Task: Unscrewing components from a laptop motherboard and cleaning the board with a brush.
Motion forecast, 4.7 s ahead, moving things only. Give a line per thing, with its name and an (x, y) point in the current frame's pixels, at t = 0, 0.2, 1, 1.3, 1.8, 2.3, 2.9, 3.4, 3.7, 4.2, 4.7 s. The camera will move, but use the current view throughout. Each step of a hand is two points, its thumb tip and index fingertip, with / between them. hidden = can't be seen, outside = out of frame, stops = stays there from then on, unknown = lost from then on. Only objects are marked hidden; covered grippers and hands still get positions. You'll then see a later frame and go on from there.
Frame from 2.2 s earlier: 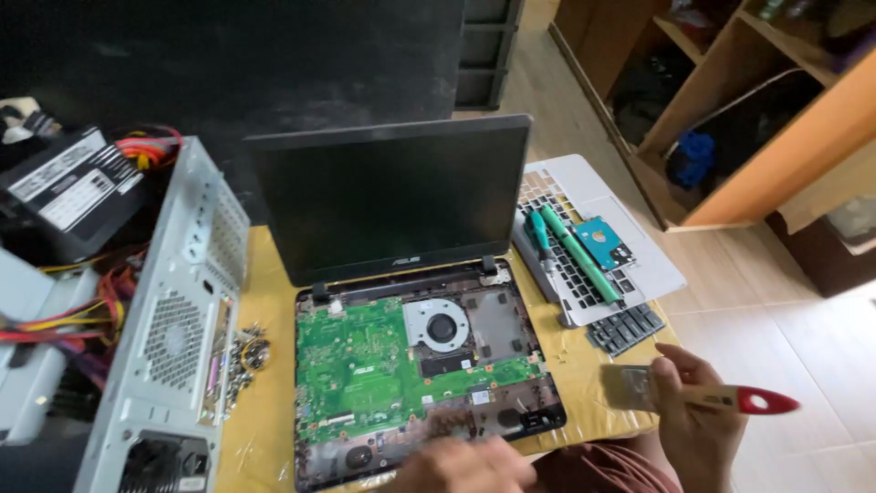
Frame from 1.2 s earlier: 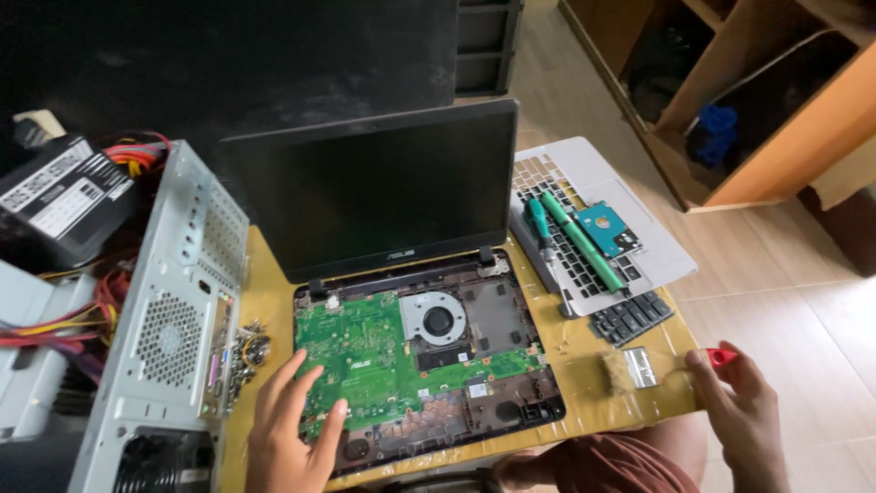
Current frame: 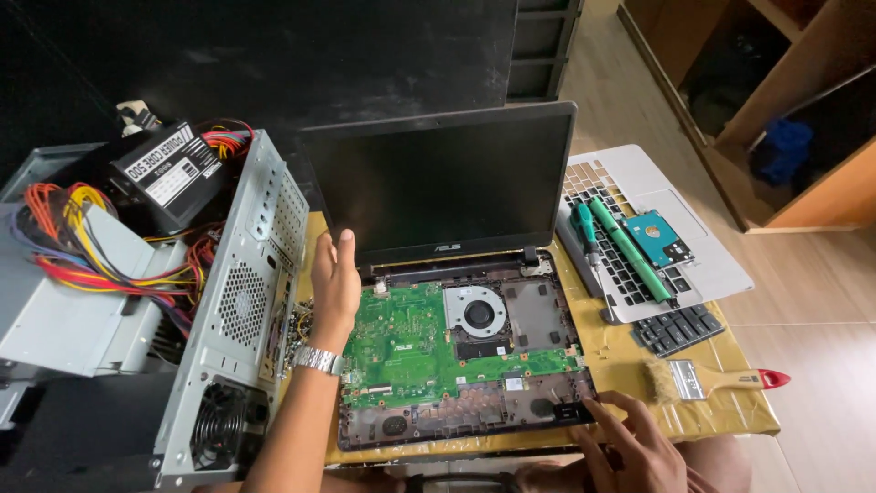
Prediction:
wooden paintbrush with red tip: (713, 381) (713, 381) (713, 381) (713, 381) (713, 381) (713, 381) (713, 381) (713, 381) (713, 381) (713, 381) (750, 391)
small RAM module: (482, 349) (482, 349) (482, 349) (482, 349) (482, 349) (489, 349) (501, 379) (528, 368) (538, 371) (447, 370) (446, 374)
left hand: (346, 234)/(327, 230) (334, 232)/(341, 261) (414, 313)/(402, 297) (474, 374)/(454, 350) (479, 375)/(462, 344) (480, 375)/(462, 346) (455, 389)/(486, 362) (521, 387)/(529, 329) (536, 392)/(534, 323) (462, 398)/(426, 334) (458, 406)/(437, 345)
right hand: (577, 431)/(581, 400) (577, 427)/(580, 397) (538, 385)/(538, 362) (507, 359)/(509, 346) (513, 344)/(526, 355) (514, 334)/(515, 346) (523, 368)/(517, 371) (539, 350)/(545, 330) (540, 350)/(555, 331) (745, 389)/(829, 395) (776, 387)/(786, 383)

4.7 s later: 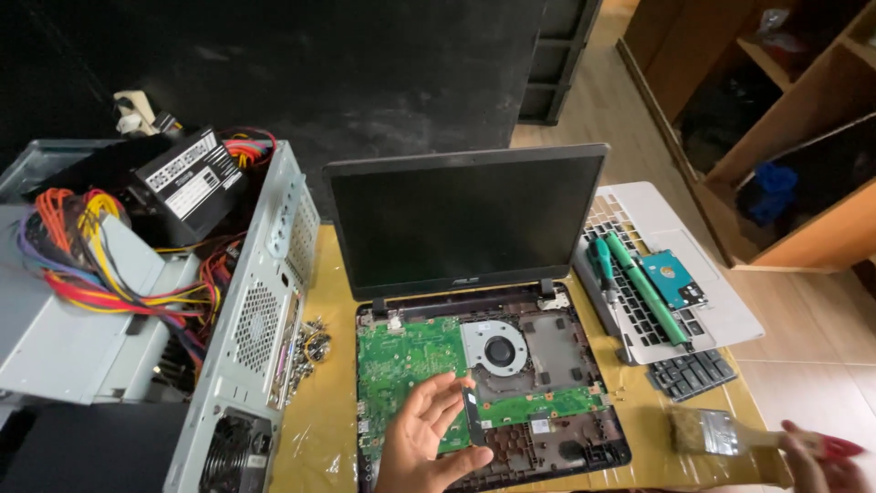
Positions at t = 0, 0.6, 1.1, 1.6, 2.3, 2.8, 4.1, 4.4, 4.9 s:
wooden paintbrush with red tip: (760, 440) (738, 419) (536, 425) (542, 426) (544, 431) (547, 435) (487, 331) (501, 336) (575, 295)
small RAM module: (474, 416) (470, 423) (469, 422) (477, 429) (478, 428) (478, 434) (449, 381) (446, 374) (487, 309)
left hand: (483, 451)/(456, 380) (479, 453)/(464, 386) (458, 471)/(460, 385) (480, 482)/(464, 394) (474, 483)/(464, 401) (477, 488)/(462, 399) (463, 402)/(429, 338) (457, 388)/(424, 331) (499, 328)/(476, 260)
right hand: (783, 436)/(792, 432) (682, 421)/(705, 396) (506, 448)/(518, 416) (513, 461)/(514, 435) (519, 459)/(511, 431) (517, 464)/(509, 434) (461, 363)/(456, 345) (467, 349)/(463, 330) (509, 302)/(513, 281)

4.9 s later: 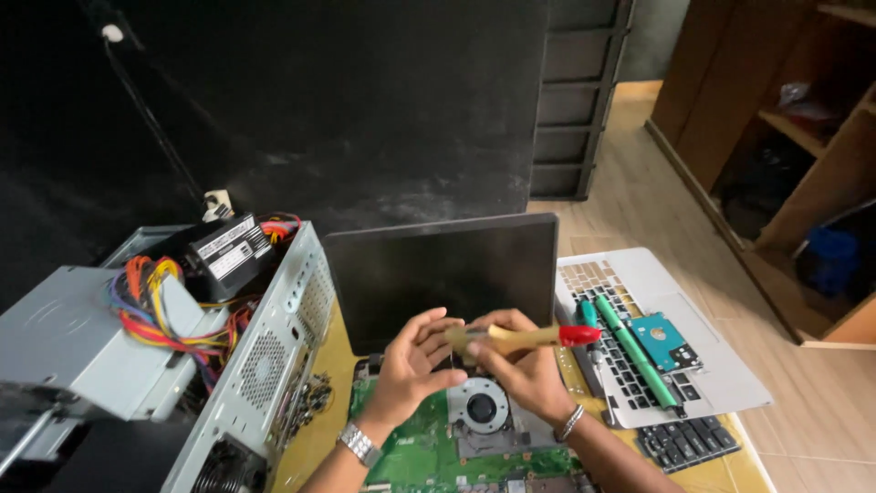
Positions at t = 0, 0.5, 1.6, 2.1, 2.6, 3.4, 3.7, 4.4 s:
wooden paintbrush with red tip: (520, 340) (505, 338) (493, 328) (485, 339) (477, 345) stops
small RAM module: (453, 356) (461, 375) (458, 379) (463, 389) (464, 391) (460, 384) (462, 384) (432, 348)
left hand: (462, 373)/(447, 313) (464, 389)/(456, 327) (464, 398)/(457, 336) (473, 413)/(465, 338) (478, 416)/(470, 344) (475, 410)/(462, 330) (474, 408)/(461, 331) (454, 364)/(427, 320)
right hand: (469, 348)/(476, 330) (464, 358)/(467, 348) (465, 359)/(473, 366) (467, 369)/(483, 367) (466, 366)/(470, 356) (460, 375)/(465, 370) (470, 362)/(491, 361) (453, 364)/(451, 380)

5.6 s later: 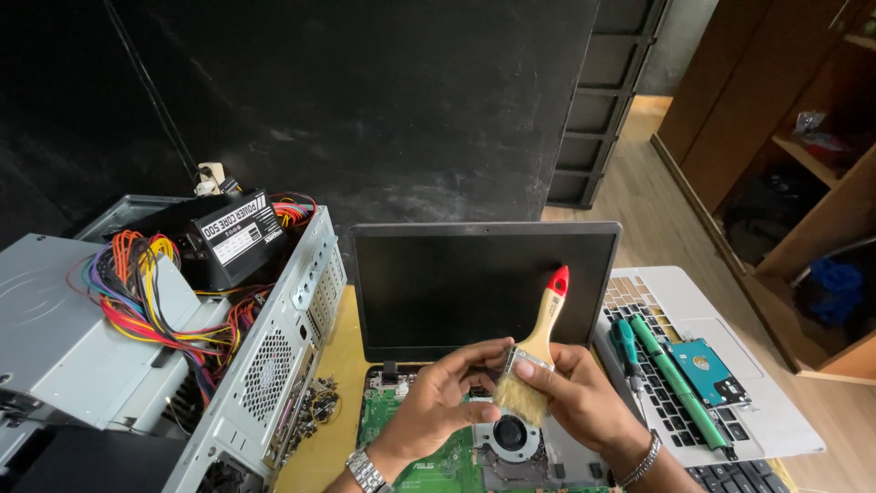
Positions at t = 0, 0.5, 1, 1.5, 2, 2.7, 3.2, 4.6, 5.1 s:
wooden paintbrush with red tip: (537, 345) (564, 373) (572, 371) (559, 410) (567, 398) (554, 420) (565, 382) (575, 362) (570, 375)
small RAM module: (497, 383) (485, 351) (483, 372) (491, 358) (483, 376) (491, 357) (484, 370) stops
left hand: (500, 407)/(507, 344) (473, 387)/(484, 332) (479, 393)/(490, 338) (476, 391)/(489, 339) (480, 389)/(492, 340) (473, 389)/(494, 345) (474, 385)/(492, 346) (484, 373)/(499, 353) (480, 376)/(501, 359)
right hand: (517, 365)/(506, 375) (507, 389)/(507, 378) (511, 363)/(517, 350) (501, 386)/(508, 397) (504, 376)/(509, 353) (489, 406)/(497, 387) (509, 363)/(511, 345) (517, 358)/(519, 364) (508, 377)/(510, 380)

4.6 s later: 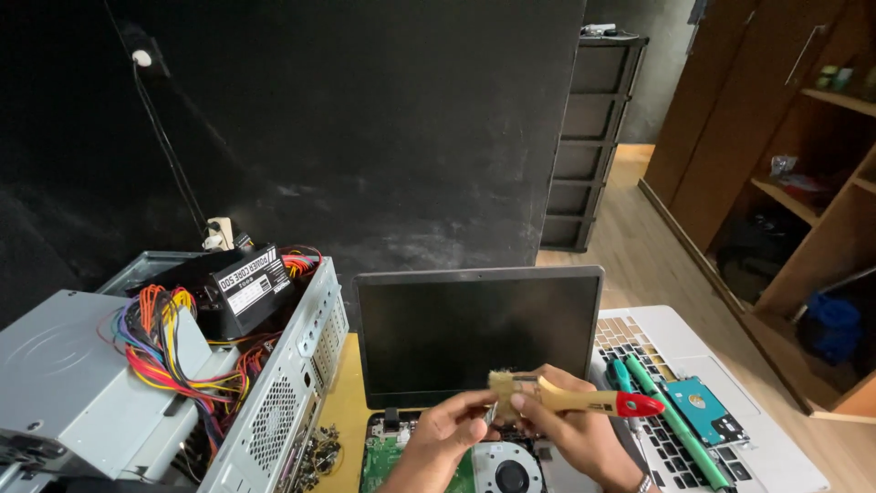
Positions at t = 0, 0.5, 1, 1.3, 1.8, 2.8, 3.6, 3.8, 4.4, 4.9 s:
wooden paintbrush with red tip: (569, 400) (565, 412) (579, 396) (567, 412) (573, 423) (573, 420) (571, 403) (560, 388) (564, 392) (558, 418)
small RAM module: (490, 414) (485, 417) (487, 413) (475, 413) (478, 405) (499, 406) (500, 443) (504, 448) (502, 438) (486, 406)
left hand: (483, 414)/(498, 395) (480, 417)/(500, 401) (475, 407)/(494, 397) (467, 398)/(488, 397) (454, 391)/(492, 393) (493, 449)/(492, 385) (503, 465)/(496, 388) (507, 474)/(500, 391) (502, 470)/(494, 388) (476, 444)/(472, 379)
right hand: (514, 398)/(517, 404) (506, 416)/(508, 420) (521, 396)/(516, 400) (509, 418)/(498, 414) (516, 415)/(500, 401) (515, 440)/(497, 414) (517, 421)/(523, 400) (515, 415)/(518, 412) (515, 407)/(520, 403) (498, 428)/(498, 411)

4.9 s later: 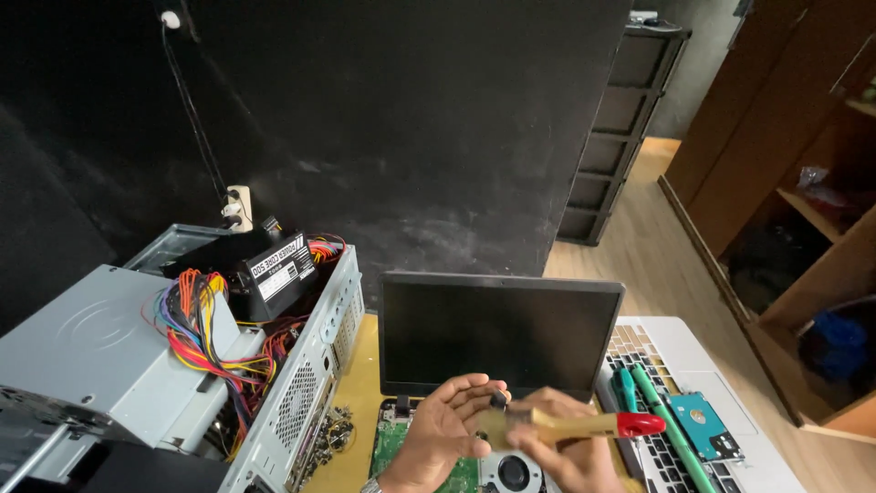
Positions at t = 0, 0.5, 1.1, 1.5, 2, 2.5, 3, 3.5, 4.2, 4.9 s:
wooden paintbrush with red tip: (564, 427) (564, 424) (552, 414) (570, 414) (561, 421) (564, 397) (564, 407) (563, 427) (570, 417) (556, 406)
small RAM module: (495, 408) (484, 418) (479, 413) (500, 414) (506, 411) (505, 431) (503, 433) (509, 419) (508, 434) (505, 436)
left hand: (485, 444)/(483, 380) (480, 435)/(479, 376) (483, 427)/(479, 375) (496, 445)/(494, 382) (501, 452)/(496, 384) (502, 455)/(498, 384) (503, 455)/(501, 384) (503, 454)/(500, 386) (506, 463)/(499, 382) (505, 462)/(499, 384)
right hand: (507, 432)/(507, 413) (506, 414)/(508, 394) (489, 418)/(489, 394) (514, 422)/(511, 404) (509, 441)/(502, 419) (516, 408)/(526, 403) (511, 421)/(516, 410) (506, 461)/(510, 437) (513, 443)/(512, 419) (511, 420)/(524, 413)

